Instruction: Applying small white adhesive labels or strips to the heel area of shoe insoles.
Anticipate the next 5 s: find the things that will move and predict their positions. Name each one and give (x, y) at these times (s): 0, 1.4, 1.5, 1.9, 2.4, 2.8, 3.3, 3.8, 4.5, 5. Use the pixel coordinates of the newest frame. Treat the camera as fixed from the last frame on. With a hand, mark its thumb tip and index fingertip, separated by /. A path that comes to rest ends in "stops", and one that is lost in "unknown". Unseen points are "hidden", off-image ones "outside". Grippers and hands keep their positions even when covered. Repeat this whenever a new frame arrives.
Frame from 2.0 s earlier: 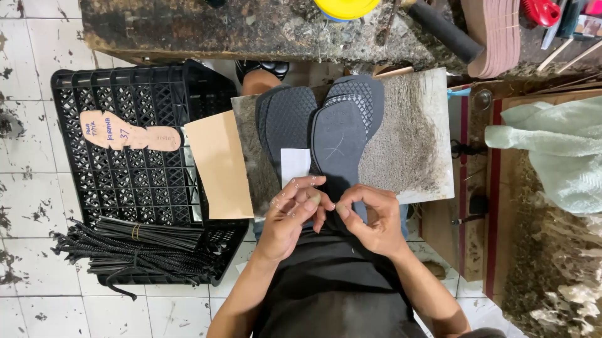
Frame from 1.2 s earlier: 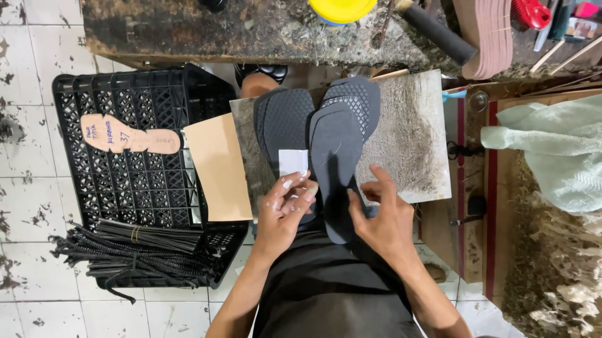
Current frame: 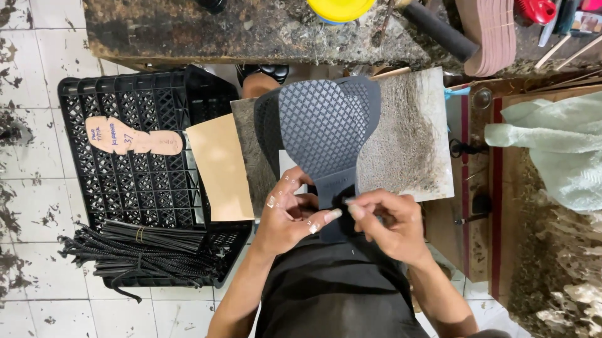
black rubber sole: (323, 155) (330, 152) (330, 153) (324, 154) (364, 150) (402, 128) (394, 119) (405, 123) stops
black rubber sole: hidden hidden hidden hidden hidden (335, 164) (335, 164) (335, 164) (349, 160) (336, 158)
small white label: (347, 201) (345, 191) (345, 192) (341, 193) hidden hidden hidden (407, 142) stops
left hand: (332, 216)/(318, 177) (336, 215)/(327, 185) (336, 215)/(329, 182) (333, 217)/(324, 183) (334, 215)/(317, 161) (319, 201)/(307, 163) (313, 191)/(305, 166) (313, 192)/(307, 167) (337, 221)/(337, 190) (336, 211)/(345, 184)
right hand: (353, 211)/(350, 207) (348, 194)/(349, 200) (349, 194)/(350, 200) (349, 192)/(356, 196) (388, 180)/(388, 165) (425, 160)/(460, 136) (366, 158)/(403, 135) (376, 169)/(394, 151) (373, 204)/(373, 186) (354, 200)/(349, 195)

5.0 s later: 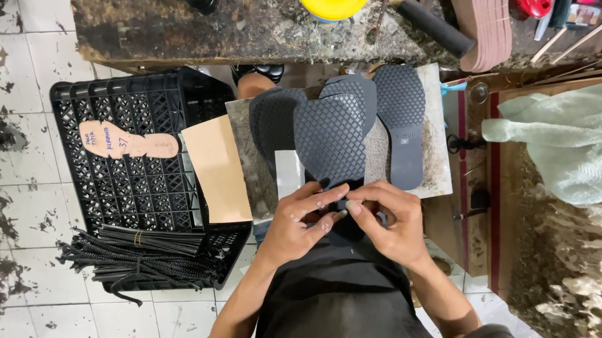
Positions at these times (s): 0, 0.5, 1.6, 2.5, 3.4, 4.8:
black rubber sole: (332, 160) (337, 161) (328, 156) (374, 145) (406, 127) (406, 127)
small white label: hidden hidden (342, 198) hidden (406, 145) (406, 145)
left hand: (334, 212)/(343, 186) (336, 213)/(347, 185) (332, 210)/(337, 175) (334, 208)/(330, 173) (317, 199)/(313, 171) (331, 200)/(345, 172)
right hand: (352, 202)/(346, 197) (356, 201)/(355, 210) (350, 199)/(347, 206) (388, 173)/(405, 150) (339, 183)/(358, 147) (348, 198)/(349, 203)

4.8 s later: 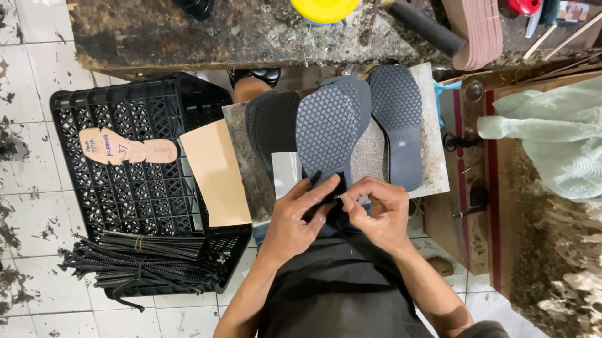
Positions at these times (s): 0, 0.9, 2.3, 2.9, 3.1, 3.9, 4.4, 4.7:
black rubber sole: (326, 150) (324, 151) (316, 158) (315, 55) outside (322, 25) stops
left hand: (327, 200)/(339, 172) (323, 209)/(321, 168) (318, 210)/(302, 164) (296, 161)/(264, 124) (306, 177)/(300, 153) (271, 172)/(262, 158) (307, 178)/(291, 157) (322, 197)/(308, 160)
right hand: (343, 197)/(344, 202) (339, 197)/(336, 205) (331, 192)/(333, 171) (332, 123)/(329, 80) (327, 46)/(335, 22) (287, 193)/(301, 166) (314, 201)/(309, 196) (318, 204)/(310, 196)

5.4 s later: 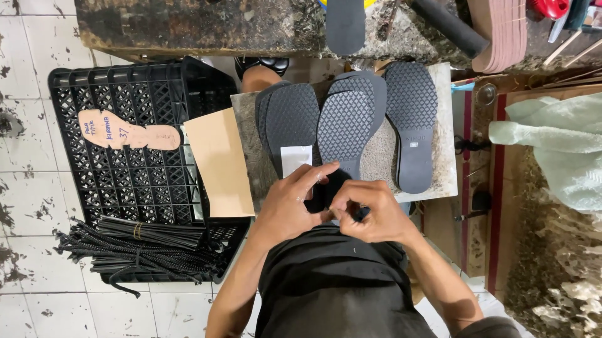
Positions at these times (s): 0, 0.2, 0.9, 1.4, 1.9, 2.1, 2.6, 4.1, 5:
black rubber sole: (342, 150) (342, 150) (349, 158) (341, 148) (354, 151) (355, 152) (355, 152) (339, 121) (341, 1)
left hand: (333, 214)/(337, 165) (335, 210)/(328, 163) (334, 194)/(330, 171) (334, 213)/(324, 162) (340, 219)/(338, 168) (339, 220)/(339, 169) (336, 219)/(338, 169) (330, 192)/(295, 134) (304, 177)/(298, 154)
right hand: (337, 210)/(333, 215) (351, 194)/(349, 191) (353, 189)/(394, 150) (378, 197)/(379, 189) (361, 201)/(353, 200) (362, 199)/(356, 198) (362, 198)/(353, 197) (348, 160)/(364, 115) (346, 36)/(372, 5)

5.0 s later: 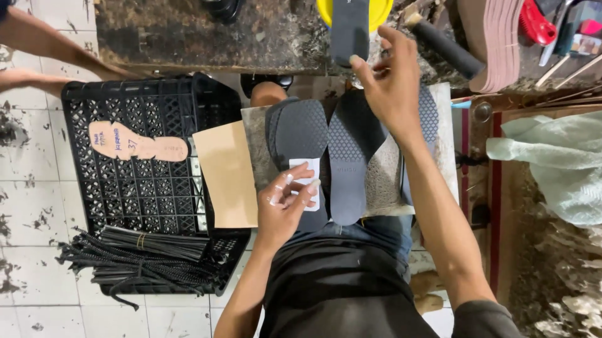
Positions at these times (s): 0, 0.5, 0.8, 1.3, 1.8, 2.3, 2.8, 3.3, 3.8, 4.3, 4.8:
small white label: hidden hidden hidden hidden (340, 198) (345, 206) (344, 208) (346, 207) (348, 205) (350, 204) (353, 201)
left hand: (314, 188)/(308, 166) (309, 187)/(304, 165) (332, 203)/(346, 177) (334, 208)/(351, 176) (338, 209)/(345, 166) (338, 201)/(344, 178) (336, 208)/(347, 185) (323, 190)/(321, 165) (345, 211)/(333, 176) (338, 215)/(327, 179) (342, 220)/(334, 182)
right hand: (355, 59)/(379, 31) (329, 186)/(327, 171) (340, 201)/(336, 195) (340, 200)/(340, 202) (346, 205)/(346, 208) (351, 209)/(351, 213) (350, 212)/(351, 215) (341, 198)/(377, 169) (372, 207)/(408, 173) (358, 221)/(355, 207) (362, 210)/(357, 205)

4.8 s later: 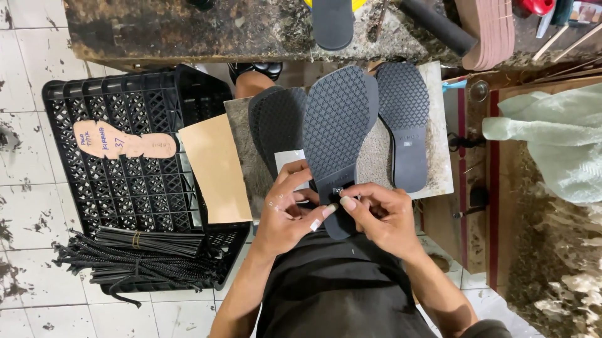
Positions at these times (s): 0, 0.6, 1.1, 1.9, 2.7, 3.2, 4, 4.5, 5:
black rubber sole: (334, 148) (338, 148) (339, 148) (345, 148) (328, 148) (338, 151) (340, 3) (345, 11) (345, 11)
left hand: (327, 211)/(317, 173) (328, 211)/(320, 176) (328, 211)/(323, 176) (331, 211)/(328, 182) (325, 212)/(308, 172) (327, 206)/(313, 164) (309, 191)/(303, 162) (306, 183)/(303, 160) (320, 197)/(316, 168)
right hand: (347, 201)/(341, 196) (344, 196)/(341, 197) (348, 193)/(344, 195) (350, 193)/(347, 196) (355, 185)/(360, 190) (338, 181)/(348, 158) (357, 36)/(369, 9) (321, 182)/(352, 142) (383, 187)/(378, 160)

